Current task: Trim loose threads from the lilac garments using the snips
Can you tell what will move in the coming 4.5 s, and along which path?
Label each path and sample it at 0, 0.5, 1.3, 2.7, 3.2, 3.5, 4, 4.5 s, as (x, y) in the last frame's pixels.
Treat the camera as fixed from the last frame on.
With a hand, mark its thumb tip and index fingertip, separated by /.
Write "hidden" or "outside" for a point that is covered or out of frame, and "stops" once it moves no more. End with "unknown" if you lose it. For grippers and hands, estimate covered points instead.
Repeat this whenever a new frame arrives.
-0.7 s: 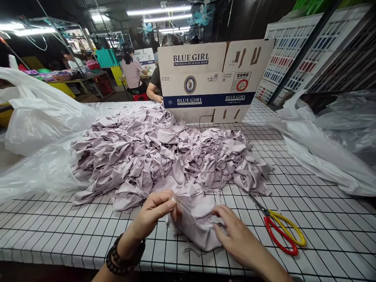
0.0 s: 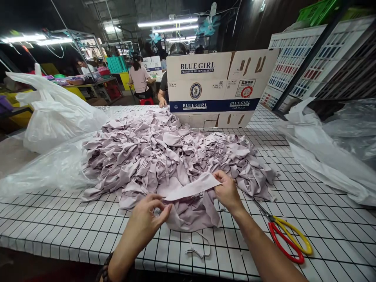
lilac garment: (191, 204) (190, 205) (185, 199) (170, 193) hidden hidden hidden hidden
lilac garment: hidden hidden hidden hidden hidden (157, 139) (183, 146) (205, 180)
left hand: (170, 206)/(164, 214) (170, 192)/(175, 186) (150, 183)/(152, 172) (169, 202)/(168, 176) unknown
right hand: (209, 179)/(212, 182) (198, 196)/(207, 191) (223, 194)/(214, 182) unknown

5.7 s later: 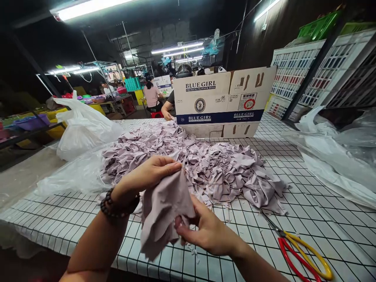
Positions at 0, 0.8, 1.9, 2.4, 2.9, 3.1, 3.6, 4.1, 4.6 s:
snips with red and yellow handles: (292, 246) (292, 246) (292, 246) (292, 246) (292, 246) (292, 246) (288, 245) (239, 240) (219, 228)
lilac garment: (166, 210) (184, 212) (177, 220) (177, 212) (179, 211) stops
left hand: (182, 167)/(179, 179) (206, 226)/(210, 245) (192, 241)/(201, 248) (184, 217)/(192, 226) (194, 215)/(201, 230) (200, 217)/(205, 232) (206, 219)/(210, 229) (209, 219)/(213, 230) (205, 223)/(206, 238)
right hand: (175, 235)/(171, 202) (201, 229)/(196, 238) (192, 226)/(186, 235) (200, 212)/(191, 206) (199, 221)/(192, 221) (220, 223)/(215, 221) (299, 262)/(302, 259) (243, 262)/(252, 248) (220, 248)/(230, 235)

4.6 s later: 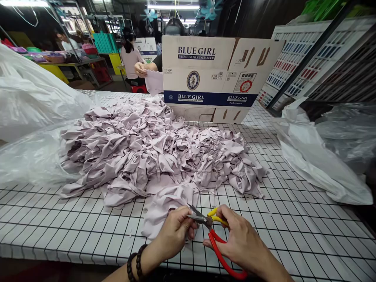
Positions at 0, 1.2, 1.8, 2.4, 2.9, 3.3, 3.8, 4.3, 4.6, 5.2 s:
snips with red and yellow handles: (214, 229) (213, 230) (211, 230) (213, 231) (214, 231) (247, 231) (255, 244) stops
lilac garment: (167, 207) (166, 207) (166, 206) (168, 206) (168, 206) (168, 207) (179, 213) (181, 207) (181, 208) (177, 212)
left hand: (195, 216)/(195, 230) (196, 215)/(196, 226) (196, 216)/(197, 227) (197, 216)/(198, 228) (197, 215)/(199, 228) (204, 209)/(208, 218) (176, 222)/(172, 219) (172, 217)/(170, 219) (171, 209)/(167, 212) (176, 219)/(182, 229)
right hand: (208, 239)/(219, 225) (208, 233)/(221, 228) (207, 234)/(221, 230) (211, 233)/(224, 231) (210, 231)/(224, 232) (242, 229)/(255, 236) (197, 239)/(196, 235) (214, 188)/(216, 187) (175, 227)/(175, 222) (176, 235)/(176, 239)

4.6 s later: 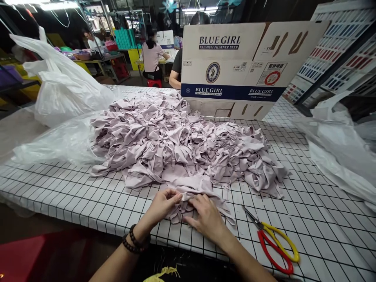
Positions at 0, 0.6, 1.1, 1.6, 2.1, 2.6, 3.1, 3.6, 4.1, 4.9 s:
snips with red and yellow handles: (270, 236) (270, 236) (270, 236) (270, 236) (266, 235) (244, 224) (217, 211) stops
lilac garment: (194, 196) (192, 198) (188, 196) (191, 193) (192, 195) (192, 196) (186, 192) stops
left hand: (185, 195)/(181, 198) (191, 204)/(195, 214) (189, 205)/(195, 213) (190, 200)/(194, 210) (195, 197)/(197, 210) (198, 196)/(202, 209) (198, 197)/(200, 210) (197, 198)/(198, 211) (198, 199)/(200, 211) (199, 199)/(202, 213)
right hand: (187, 213)/(188, 208) (190, 218)/(189, 222) (190, 203)/(185, 200) (191, 201)/(184, 197) (261, 228)/(261, 227) unknown

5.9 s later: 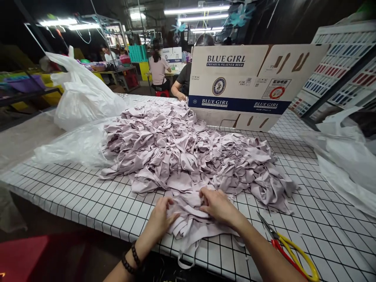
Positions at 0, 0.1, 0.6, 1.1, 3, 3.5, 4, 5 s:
lilac garment: (193, 218) (193, 218) (202, 210) (210, 221) (195, 192) (160, 96) hidden hidden
lilac garment: hidden hidden hidden hidden hidden hidden (164, 166) (183, 187)
left hand: (176, 213)/(174, 206) (175, 214)/(171, 207) (179, 217)/(176, 215) (192, 206)/(183, 206) (196, 189)/(197, 188) unknown
right hand: (200, 207)/(201, 201) (205, 210)/(205, 203) (227, 189)/(228, 194) (232, 208)/(233, 202) (193, 199)/(190, 184) (161, 91)/(158, 96) (167, 167)/(169, 164) (188, 193)/(184, 184)

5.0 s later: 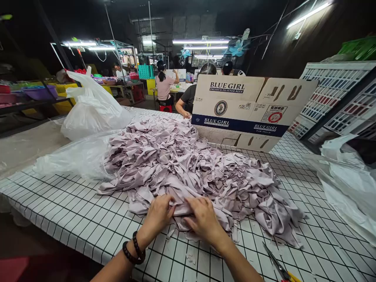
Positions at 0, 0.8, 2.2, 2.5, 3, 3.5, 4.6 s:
snips with red and yellow handles: (286, 274) (286, 274) (286, 274) (286, 274) (286, 274) (286, 274) outside
lilac garment: (183, 208) (195, 222) (222, 261) (189, 216) (191, 210) (188, 210) (197, 219)
left hand: (172, 206)/(175, 202) (195, 254)/(196, 228) (222, 246)/(206, 257) (213, 185)/(209, 185) (203, 219)/(206, 240) (201, 222)/(205, 234) (206, 221)/(208, 234)
right hand: (190, 216)/(185, 206) (204, 241)/(203, 243) outside (214, 213)/(204, 208) (197, 230)/(194, 216) (201, 220)/(189, 211) outside

